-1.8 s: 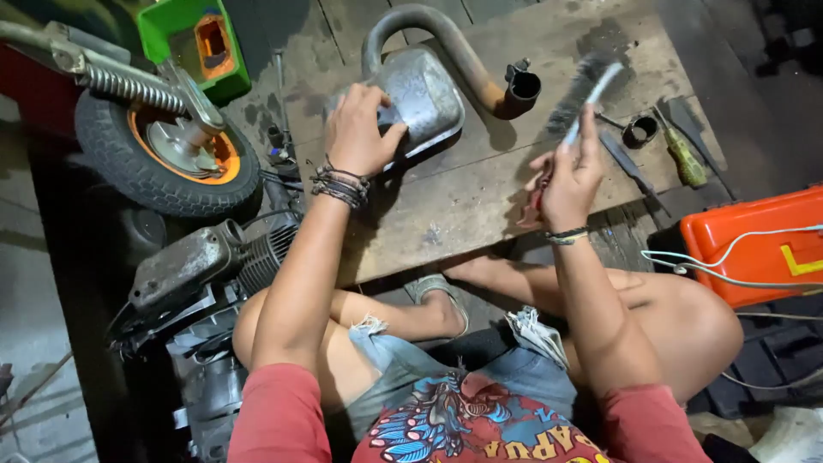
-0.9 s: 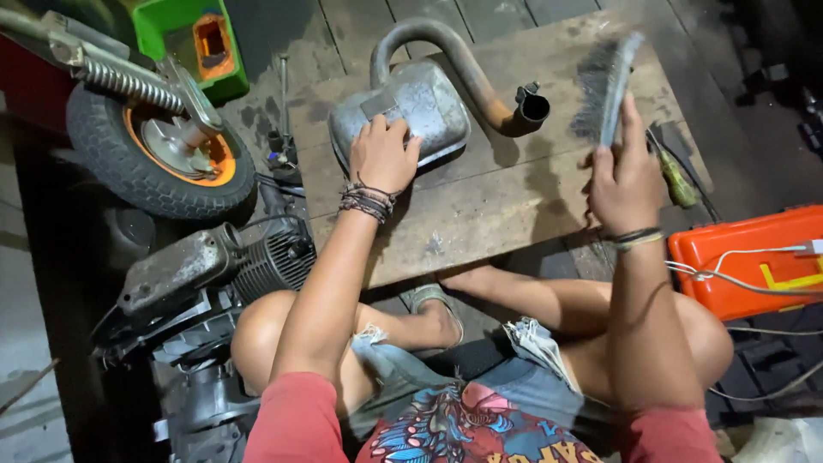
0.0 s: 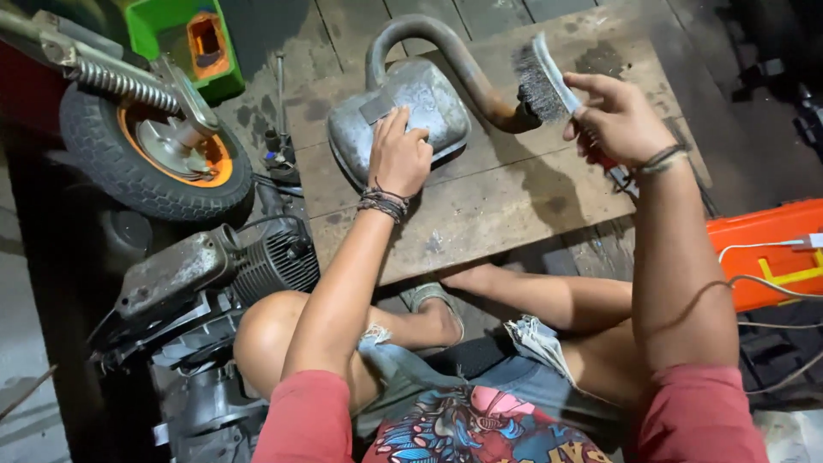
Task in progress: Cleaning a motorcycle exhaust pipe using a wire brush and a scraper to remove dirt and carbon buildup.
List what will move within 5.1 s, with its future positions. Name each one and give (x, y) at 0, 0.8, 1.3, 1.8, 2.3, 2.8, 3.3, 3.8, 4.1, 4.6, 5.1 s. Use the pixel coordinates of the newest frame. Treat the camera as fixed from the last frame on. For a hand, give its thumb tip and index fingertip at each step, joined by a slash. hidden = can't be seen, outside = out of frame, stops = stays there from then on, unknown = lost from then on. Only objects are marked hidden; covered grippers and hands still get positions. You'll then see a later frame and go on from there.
wire brush with red handle: (571, 108) (593, 116) (585, 101) (567, 107) (586, 96) (573, 107) (571, 106) (584, 118) (573, 111) (576, 74) (552, 94)
left hand: (422, 144)/(427, 135) (449, 139)/(440, 99) (447, 143)/(439, 103) (448, 145)/(441, 104) (447, 145)/(439, 105) (450, 145)/(440, 107) (450, 145)/(440, 107) (449, 149)/(441, 108) (448, 150)/(441, 109) (449, 151)/(442, 108) (449, 150)/(433, 114)
right hand: (579, 110)/(562, 78) (605, 146)/(594, 94) (597, 139)/(585, 94) (576, 118)/(560, 85) (595, 112)/(584, 69) (583, 119)/(571, 87) (575, 129)/(566, 83) (596, 135)/(580, 99) (590, 129)/(568, 104) (617, 96)/(554, 73) (590, 102)/(542, 81)

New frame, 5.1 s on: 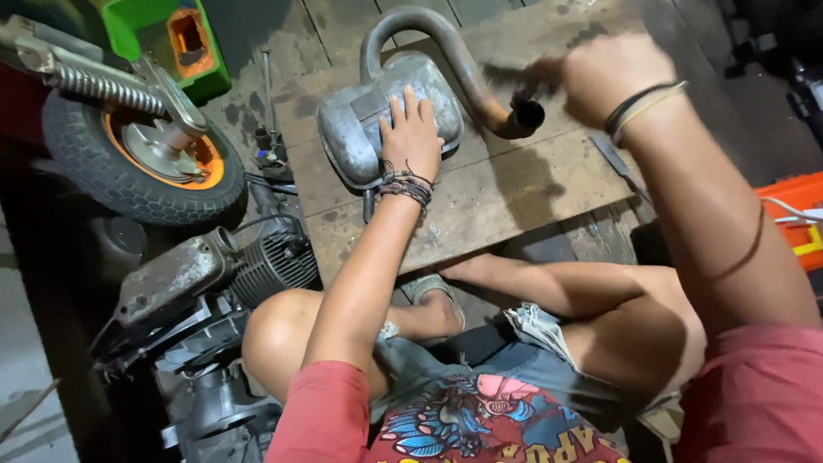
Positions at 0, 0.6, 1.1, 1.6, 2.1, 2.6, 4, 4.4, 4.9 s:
wire brush with red handle: (543, 82) (525, 86) (532, 69) (549, 36) (511, 96) (530, 34) (574, 27) (563, 31) (559, 77)
right hand: (581, 89)/(531, 69) (558, 88)/(513, 79) (583, 83)/(531, 61) (582, 63)/(541, 22) (548, 103)/(500, 79) (563, 77)/(525, 18) (612, 58)/(572, 11) (588, 55)/(562, 24) (570, 93)/(559, 52)

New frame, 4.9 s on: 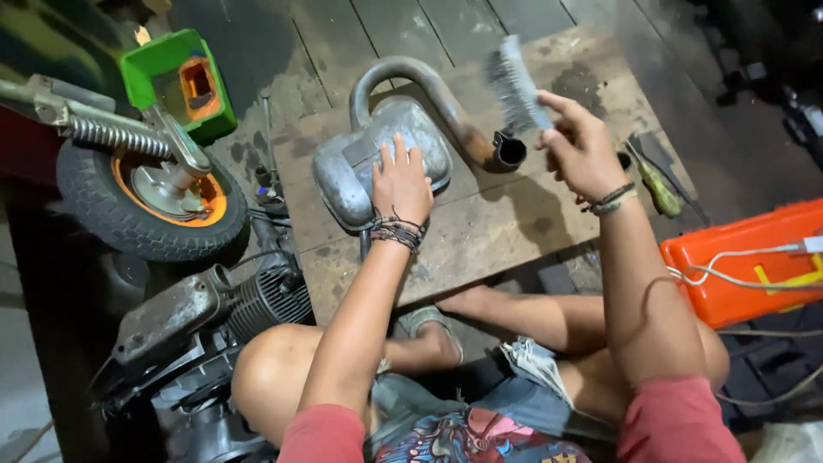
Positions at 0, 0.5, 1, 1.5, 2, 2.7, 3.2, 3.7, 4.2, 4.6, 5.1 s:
wire brush with red handle: (540, 118) (578, 106) (550, 129) (561, 167) (541, 191) stops
small thin metal scraper: hidden hidden hidden hidden (565, 148) (568, 134) (541, 103) (551, 89) (515, 119) (520, 113) (497, 136)
right hand: (551, 133)/(539, 96) (580, 116)/(577, 79) (558, 135)/(541, 107) (563, 178)/(570, 153) (575, 162)/(577, 148) (579, 137)/(584, 136) (549, 113)/(549, 104) (543, 88)/(550, 86) (514, 115)/(513, 96) (528, 101)/(522, 76) (489, 131)/(481, 121)

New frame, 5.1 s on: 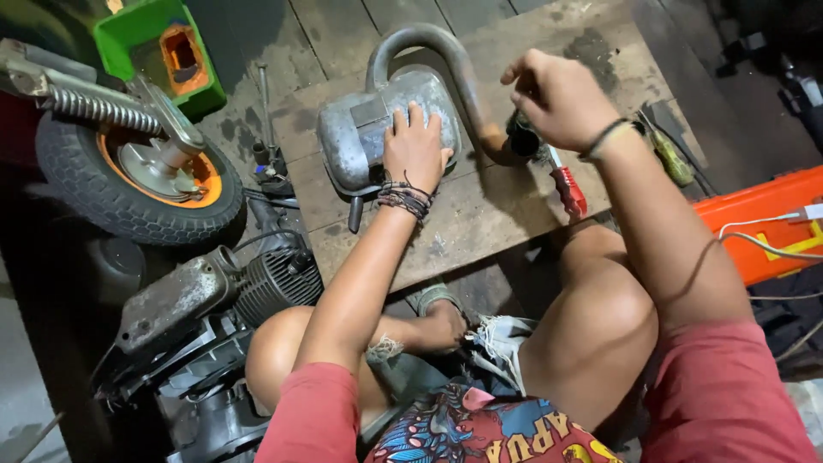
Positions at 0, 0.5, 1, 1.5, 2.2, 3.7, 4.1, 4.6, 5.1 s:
small thin metal scraper: (525, 100) (569, 76) (559, 90) (589, 84) (579, 83) (537, 92) (520, 111) (521, 111) (525, 104)
right hand: (517, 95)/(508, 84) (577, 62)/(575, 52) (552, 88)/(548, 78) (600, 64)/(588, 59) (591, 63)/(580, 59) (540, 77)/(536, 56) (516, 102)/(512, 82) (510, 93)/(492, 81) (576, 53)/(549, 30)

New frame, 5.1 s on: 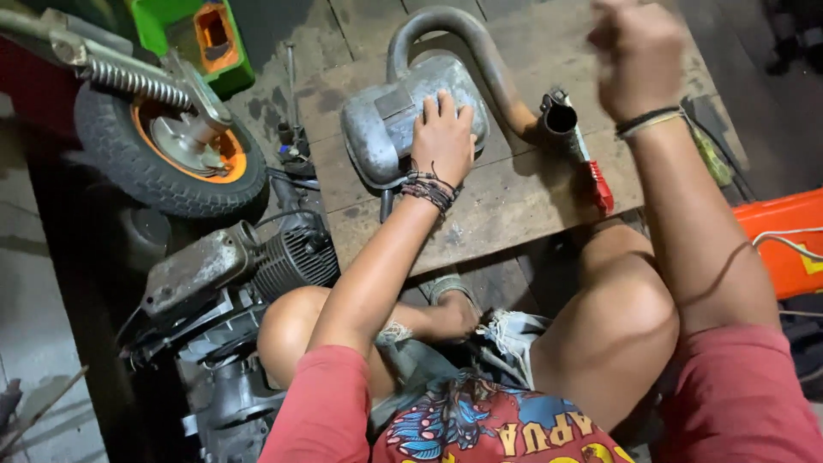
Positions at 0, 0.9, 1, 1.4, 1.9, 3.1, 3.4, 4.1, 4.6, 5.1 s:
small thin metal scraper: (558, 90) (570, 74) hidden hidden hidden hidden hidden hidden hidden (583, 55)
right hand: (617, 38)/(590, 12) (592, 42)/(566, 31) (533, 98)/(518, 88) (534, 99)/(521, 87) (606, 20)/(610, 56) (609, 21)/(597, 6) (595, 43)/(574, 20) (641, 31)/(598, 14) (607, 16)/(579, 8) (598, 18)/(576, 43)

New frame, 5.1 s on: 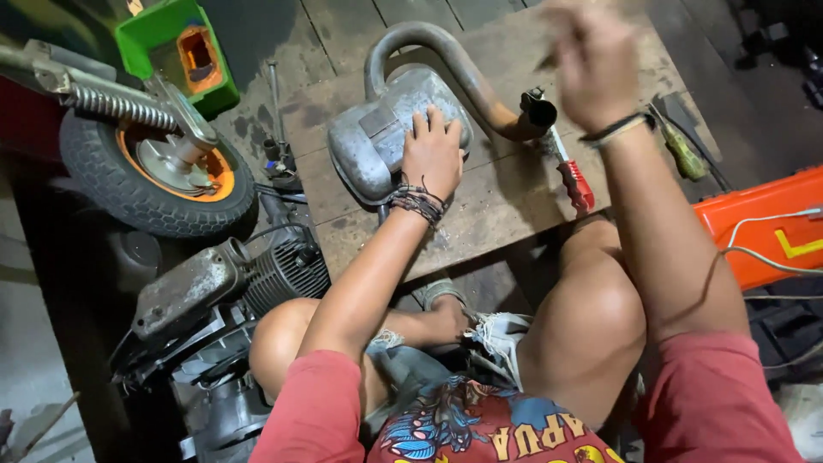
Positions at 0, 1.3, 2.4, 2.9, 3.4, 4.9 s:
small thin metal scraper: (550, 59) hidden (581, 93) (567, 83) (547, 91) (584, 76)

